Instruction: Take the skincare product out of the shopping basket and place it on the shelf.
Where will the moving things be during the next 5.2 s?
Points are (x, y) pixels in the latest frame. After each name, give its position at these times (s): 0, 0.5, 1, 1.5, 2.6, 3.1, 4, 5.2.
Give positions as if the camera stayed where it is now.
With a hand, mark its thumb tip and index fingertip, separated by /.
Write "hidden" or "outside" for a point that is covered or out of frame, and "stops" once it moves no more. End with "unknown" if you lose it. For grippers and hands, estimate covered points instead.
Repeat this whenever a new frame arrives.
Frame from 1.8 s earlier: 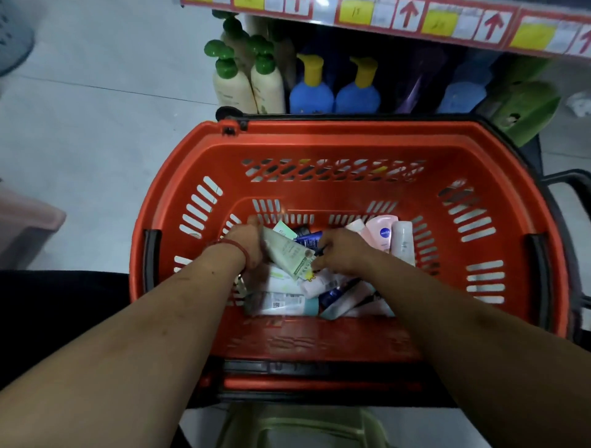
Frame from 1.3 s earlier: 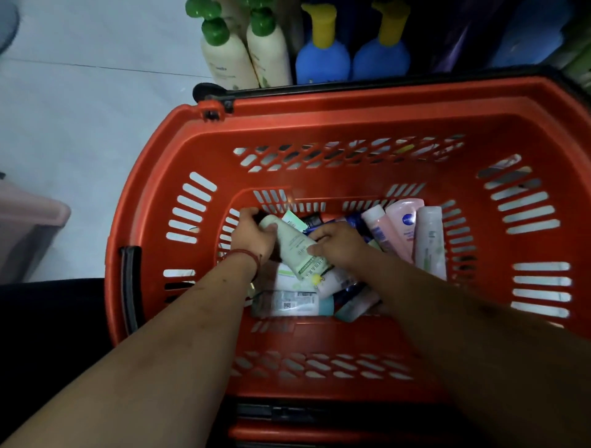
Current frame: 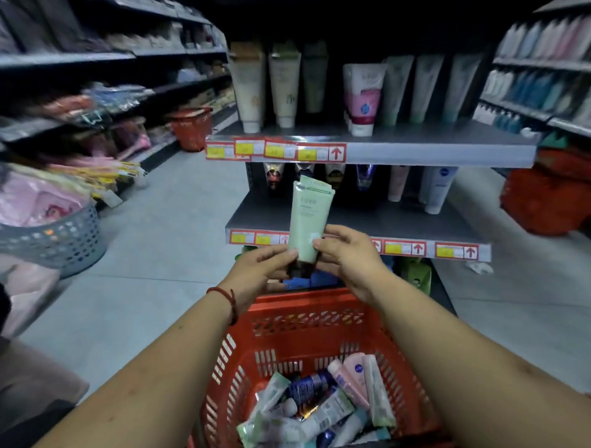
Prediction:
pale green tube with black cap: (308, 224) (302, 152) (307, 77) (318, 85) stops
white tube with green end: (327, 413) (327, 413) (327, 413) (327, 413) (327, 413) (327, 413) (323, 409) (319, 374)
left hand: (297, 255)/(298, 251) (288, 176)/(289, 167) (298, 101)/(297, 91) (307, 122)/(307, 113) (290, 233)/(279, 203) (303, 366)/(290, 341) (306, 421)/(305, 408) (316, 401)/(322, 397)
right hand: (314, 245)/(314, 232) (308, 176)/(310, 164) (315, 95)/(316, 81) (320, 103)/(323, 94) (310, 230)/(314, 194) (326, 366)/(331, 328) (340, 415)/(343, 401) (323, 379)/(323, 377)

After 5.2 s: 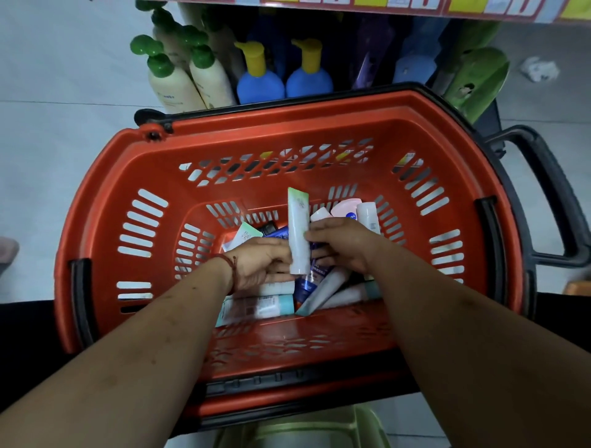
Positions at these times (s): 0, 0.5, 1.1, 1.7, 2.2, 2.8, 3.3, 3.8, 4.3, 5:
white tube with green end: (298, 231) (299, 230) (321, 182) hidden hidden hidden hidden hidden hidden hidden
left hand: (294, 263)/(302, 257) (291, 239)/(291, 232) (310, 203)/(307, 186) unknown
right hand: (303, 237)/(304, 234) (307, 238)/(307, 233) (336, 200)/(331, 186) unknown

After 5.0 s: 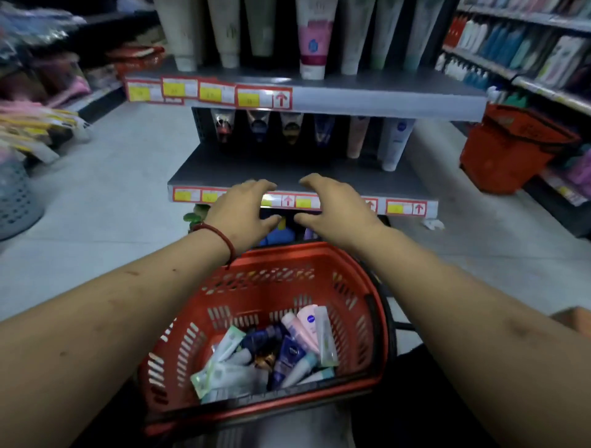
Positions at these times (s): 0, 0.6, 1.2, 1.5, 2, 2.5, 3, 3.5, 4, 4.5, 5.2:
pink Nivea tube: (299, 332) (299, 332) (293, 322) (293, 321) (270, 300) (254, 235) (253, 188) (272, 188) (329, 169) (359, 146) (362, 133)
left hand: (280, 217)/(273, 185) (261, 328)/(255, 305) (283, 323)/(281, 321) (285, 317)/(288, 317) (265, 288)/(272, 303) (249, 246)/(256, 245) (249, 201)/(253, 197) (265, 202)/(269, 194) (322, 186)/(319, 173) (354, 162)/(351, 153) (353, 163)/(350, 156)
right hand: (297, 216)/(302, 181) (293, 336)/(298, 308) (295, 327)/(304, 321) (294, 326)/(300, 320) (277, 311)/(275, 296) (271, 229)/(282, 220) (262, 203)/(265, 198) (277, 206)/(280, 198) (331, 189)/(334, 183) (360, 164)/(364, 157) (360, 158)/(364, 156)

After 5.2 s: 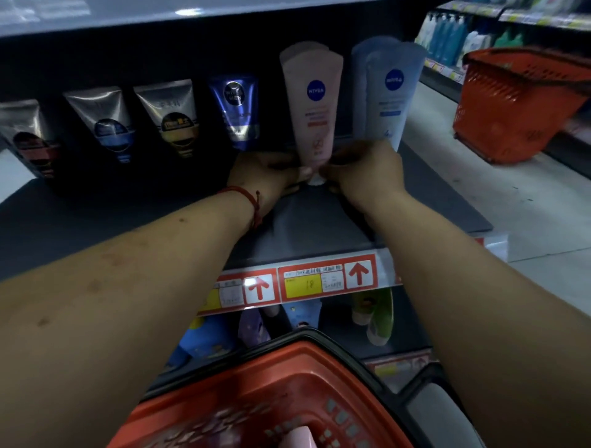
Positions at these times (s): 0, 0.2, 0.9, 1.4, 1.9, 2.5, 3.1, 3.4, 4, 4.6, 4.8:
pink Nivea tube: (298, 438) (298, 438) (298, 438) (298, 438) (298, 438) (310, 447) outside outside outside (199, 270) (278, 168)
left hand: (308, 177)/(301, 161) (313, 180)/(298, 162) outside outside outside outside outside outside unknown
right hand: (320, 164)/(327, 158) (324, 167)/(331, 163) outside/(117, 333) outside outside outside outside outside unknown

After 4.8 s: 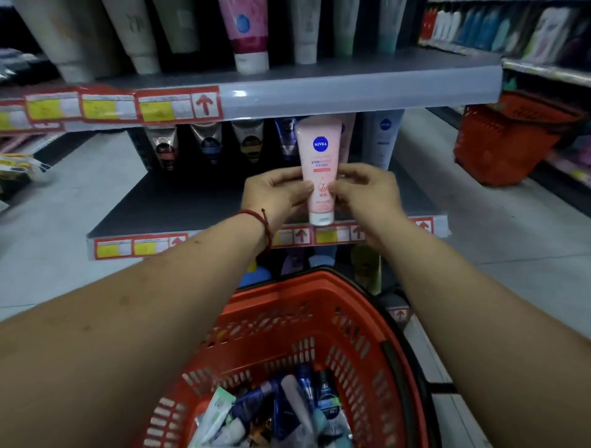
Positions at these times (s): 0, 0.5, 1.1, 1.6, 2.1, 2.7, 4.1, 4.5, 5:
pink Nivea tube: (319, 170) (341, 158) stops
white tube with green end: (298, 404) (298, 404) (298, 404) (298, 404) (298, 404) (298, 404) (246, 351) (213, 281) (178, 268)
left hand: (311, 189)/(306, 175) (332, 174)/(328, 161) (326, 184)/(312, 167) (259, 309)/(247, 262) (234, 415)/(224, 366) (267, 439)/(266, 412) (236, 383)/(248, 357) (178, 303)/(192, 310) (173, 295)/(191, 275)
right hand: (330, 187)/(331, 172) (347, 175)/(351, 160) (347, 188)/(353, 170) (284, 296)/(288, 242) (264, 412)/(269, 348) (303, 423)/(309, 393) (243, 344)/(244, 335) (212, 300)/(217, 271) (205, 286)/(190, 242)

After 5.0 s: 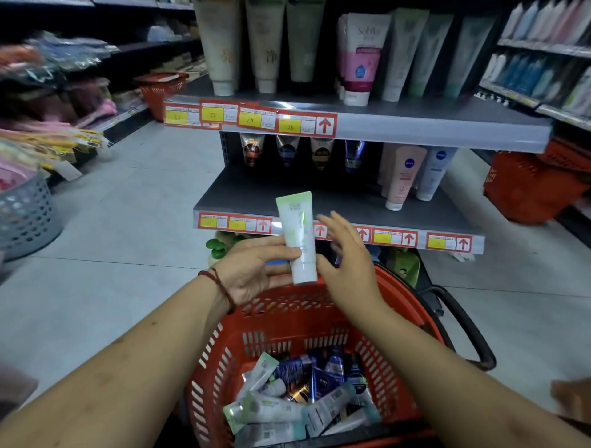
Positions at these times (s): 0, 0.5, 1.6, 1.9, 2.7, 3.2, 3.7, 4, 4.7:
white tube with green end: (298, 237) (303, 240) (317, 222) (371, 146) (403, 70) (402, 72) (402, 72) (402, 72) hidden
left hand: (300, 254)/(304, 244) (301, 251)/(302, 238) (313, 235)/(314, 215) (370, 154)/(374, 128) (401, 81)/(413, 61) (394, 79)/(388, 54) (322, 234)/(306, 182) (304, 313)/(293, 264) (273, 400)/(265, 369)
right hand: (316, 253)/(313, 221) (312, 247)/(308, 236) (324, 234)/(325, 218) (379, 156)/(381, 139) (409, 79)/(414, 66) (425, 70)/(434, 52) (350, 221)/(355, 174) (325, 313)/(331, 265) (302, 399)/(307, 364)

